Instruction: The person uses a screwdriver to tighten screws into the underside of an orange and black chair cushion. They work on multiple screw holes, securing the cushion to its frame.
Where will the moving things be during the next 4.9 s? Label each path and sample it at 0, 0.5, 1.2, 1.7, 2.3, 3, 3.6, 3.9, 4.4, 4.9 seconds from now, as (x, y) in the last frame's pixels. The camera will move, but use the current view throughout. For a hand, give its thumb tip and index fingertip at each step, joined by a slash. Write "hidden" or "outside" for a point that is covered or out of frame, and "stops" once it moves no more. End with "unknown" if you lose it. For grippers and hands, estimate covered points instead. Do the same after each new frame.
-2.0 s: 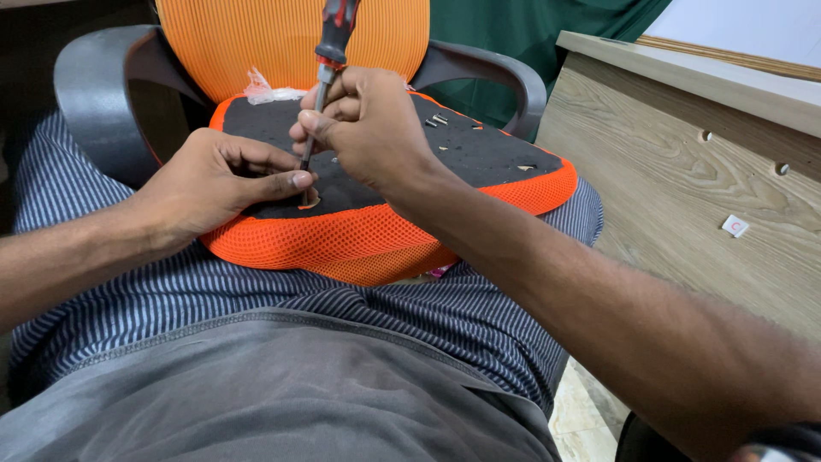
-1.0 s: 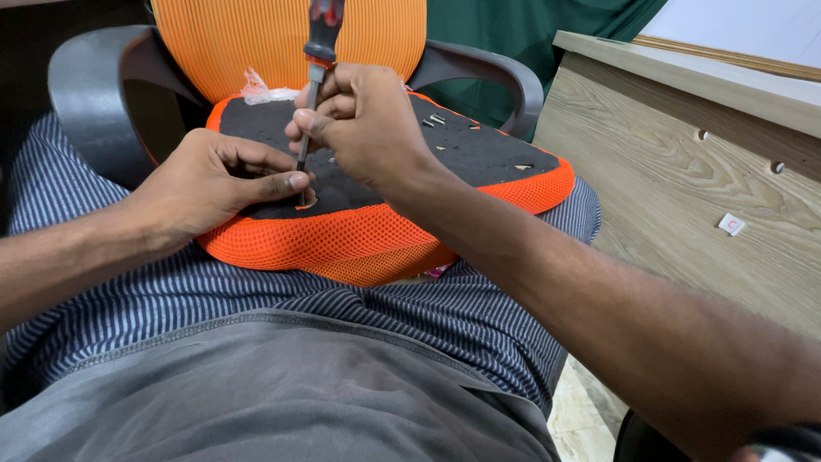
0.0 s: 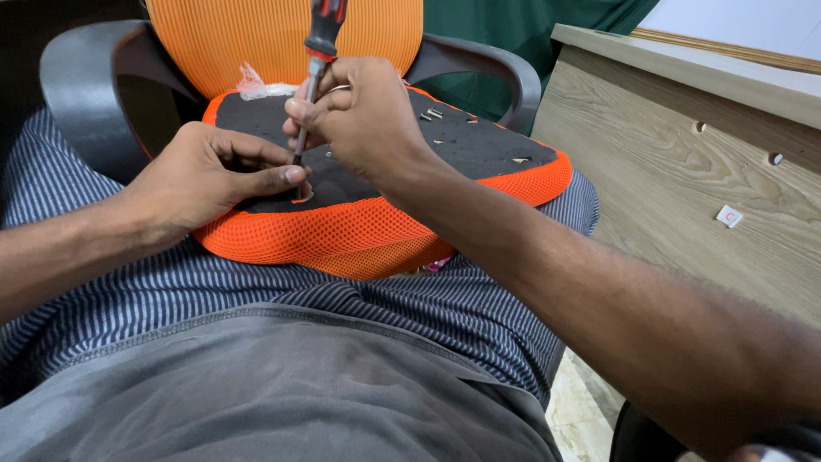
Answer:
red and black screwdriver: (319, 59) (309, 58) (319, 61) (297, 59) (295, 55) (302, 57) (296, 60) (304, 60) stops
right hand: (293, 101)/(300, 106) (292, 103)/(301, 109) (298, 101)/(293, 99) (281, 109)/(302, 111) (276, 103)/(290, 112) (292, 87)/(286, 84) (283, 97)/(279, 103) (282, 101)/(284, 112) (289, 102)/(284, 107) (289, 98)/(290, 110)

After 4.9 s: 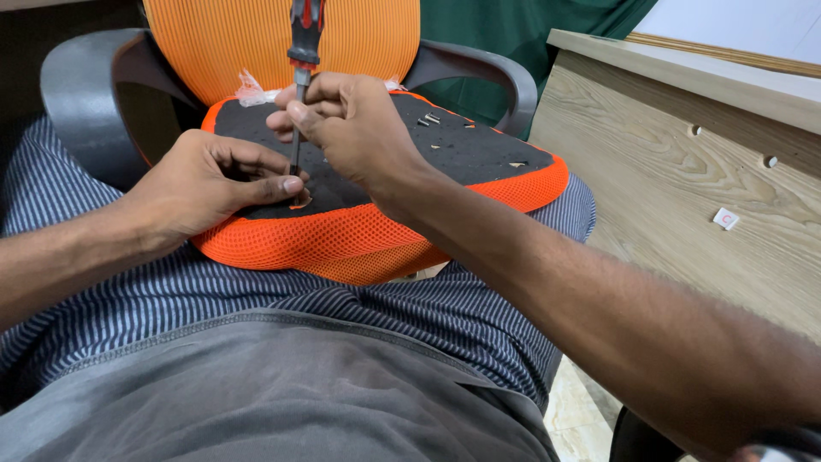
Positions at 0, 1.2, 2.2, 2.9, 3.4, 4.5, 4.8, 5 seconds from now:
red and black screwdriver: (303, 65) (307, 71) (315, 76) (321, 76) (311, 78) (310, 81) (319, 81) (307, 74)
left hand: (291, 186)/(302, 179) (288, 193)/(299, 181) (290, 199)/(296, 182) (291, 199)/(296, 180) (298, 208)/(295, 192) (302, 208)/(297, 206) (301, 208)/(298, 206) (303, 204)/(290, 210)
right hand: (288, 105)/(289, 116) (285, 120)/(286, 111) (295, 125)/(293, 116) (296, 118)/(298, 117) (292, 120)/(291, 119) (285, 129)/(290, 124) (291, 129)/(301, 130) (294, 114)/(291, 116)

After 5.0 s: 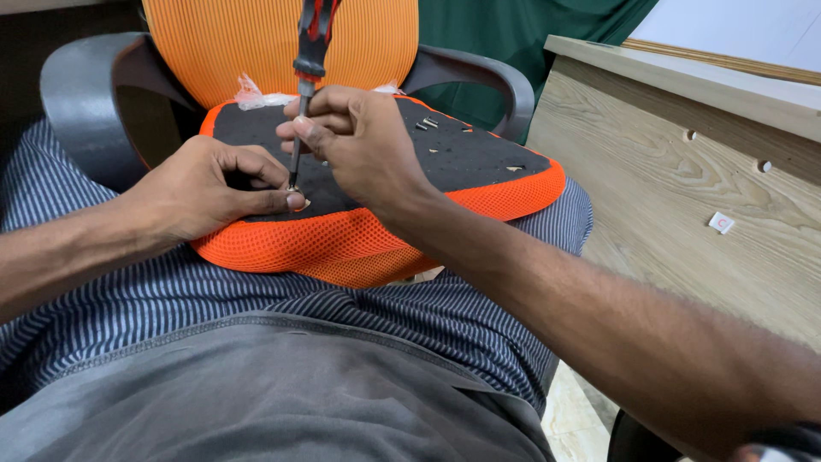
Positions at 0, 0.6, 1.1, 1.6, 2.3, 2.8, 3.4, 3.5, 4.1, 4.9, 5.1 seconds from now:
red and black screwdriver: (308, 76) (313, 77) (275, 72) (286, 75) (297, 75) (298, 73) (295, 82) (295, 81) (298, 82) (285, 83) (275, 84)
right hand: (295, 116)/(292, 118) (296, 122)/(297, 117) (270, 125)/(286, 124) (282, 131)/(282, 123) (288, 115)/(280, 116) (280, 109)/(271, 112) (274, 121)/(276, 123) (281, 121)/(273, 120) (287, 112)/(280, 113) (277, 121)/(281, 113) (265, 121)/(272, 131)

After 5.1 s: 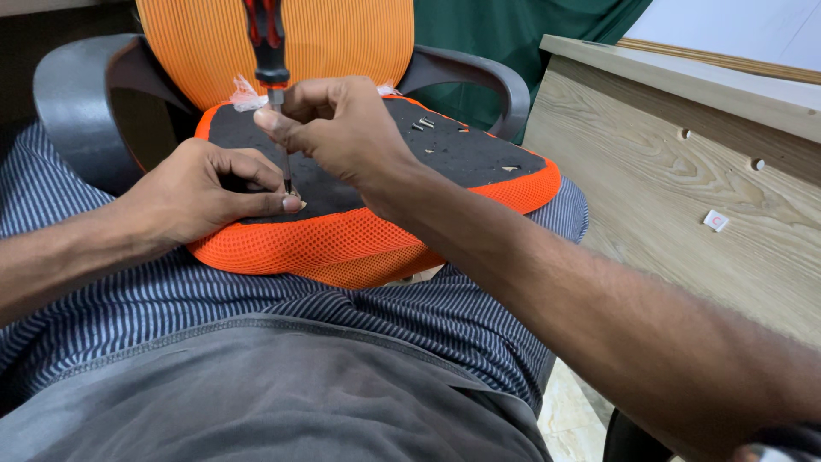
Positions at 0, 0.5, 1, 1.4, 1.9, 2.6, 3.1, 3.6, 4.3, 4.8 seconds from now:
red and black screwdriver: (273, 82) (281, 79) (301, 78) (306, 85) (288, 84) (300, 80) (290, 85) (321, 90) (303, 84) (295, 82)
right hand: (263, 119)/(270, 130) (269, 121)/(281, 124) (293, 120)/(279, 117) (282, 133)/(290, 133) (264, 131)/(277, 133) (283, 125)/(289, 130) (276, 134)/(282, 133) (290, 132)/(288, 130) (278, 131)/(287, 134) (278, 134)/(294, 140)

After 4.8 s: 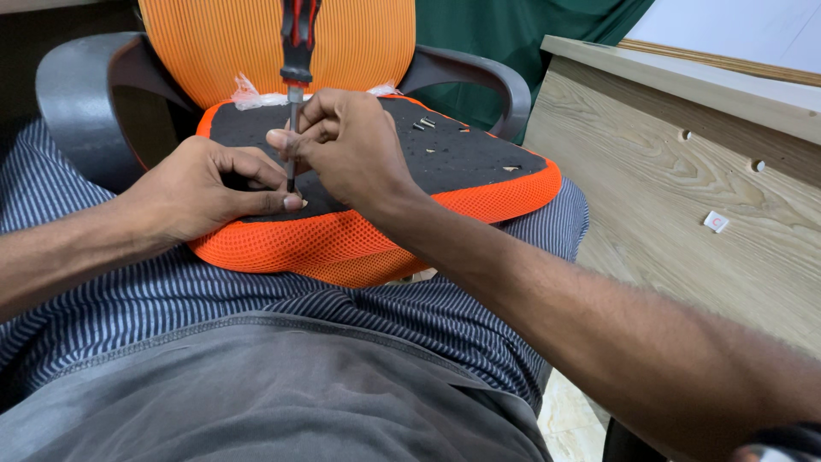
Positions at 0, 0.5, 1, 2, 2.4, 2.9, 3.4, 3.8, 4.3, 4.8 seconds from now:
right hand: (279, 133)/(295, 139) (286, 140)/(299, 140) (282, 138)/(290, 137) (286, 133)/(289, 130) (275, 147)/(295, 143) (288, 140)/(281, 127) (273, 143)/(271, 129) (278, 139)/(275, 138) (271, 150)/(293, 149) (288, 131)/(280, 135)

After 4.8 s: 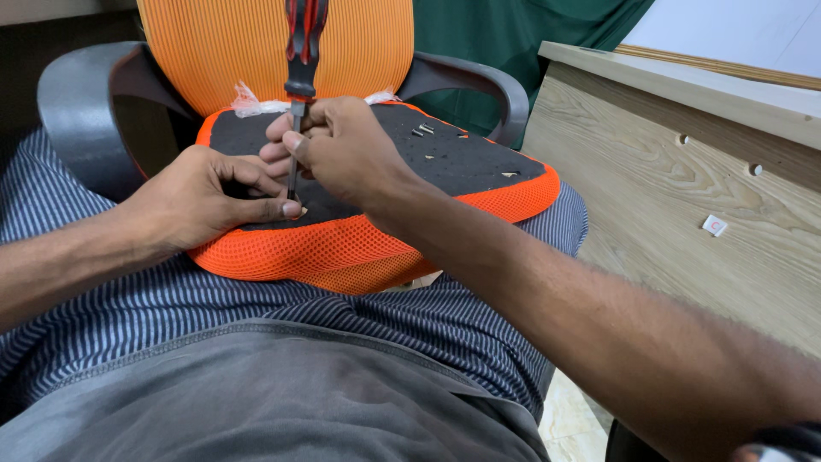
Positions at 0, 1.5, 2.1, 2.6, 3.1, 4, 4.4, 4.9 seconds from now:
red and black screwdriver: (299, 91) (268, 92) (288, 91) (284, 94) (305, 93) (294, 94) (299, 92) (279, 92)
right hand: (287, 132)/(278, 136) (273, 141)/(280, 139) (279, 136)/(274, 131) (269, 142)/(279, 141) (291, 144)/(290, 141) (276, 147)/(290, 144) (278, 143)/(283, 136) (272, 137)/(275, 133)

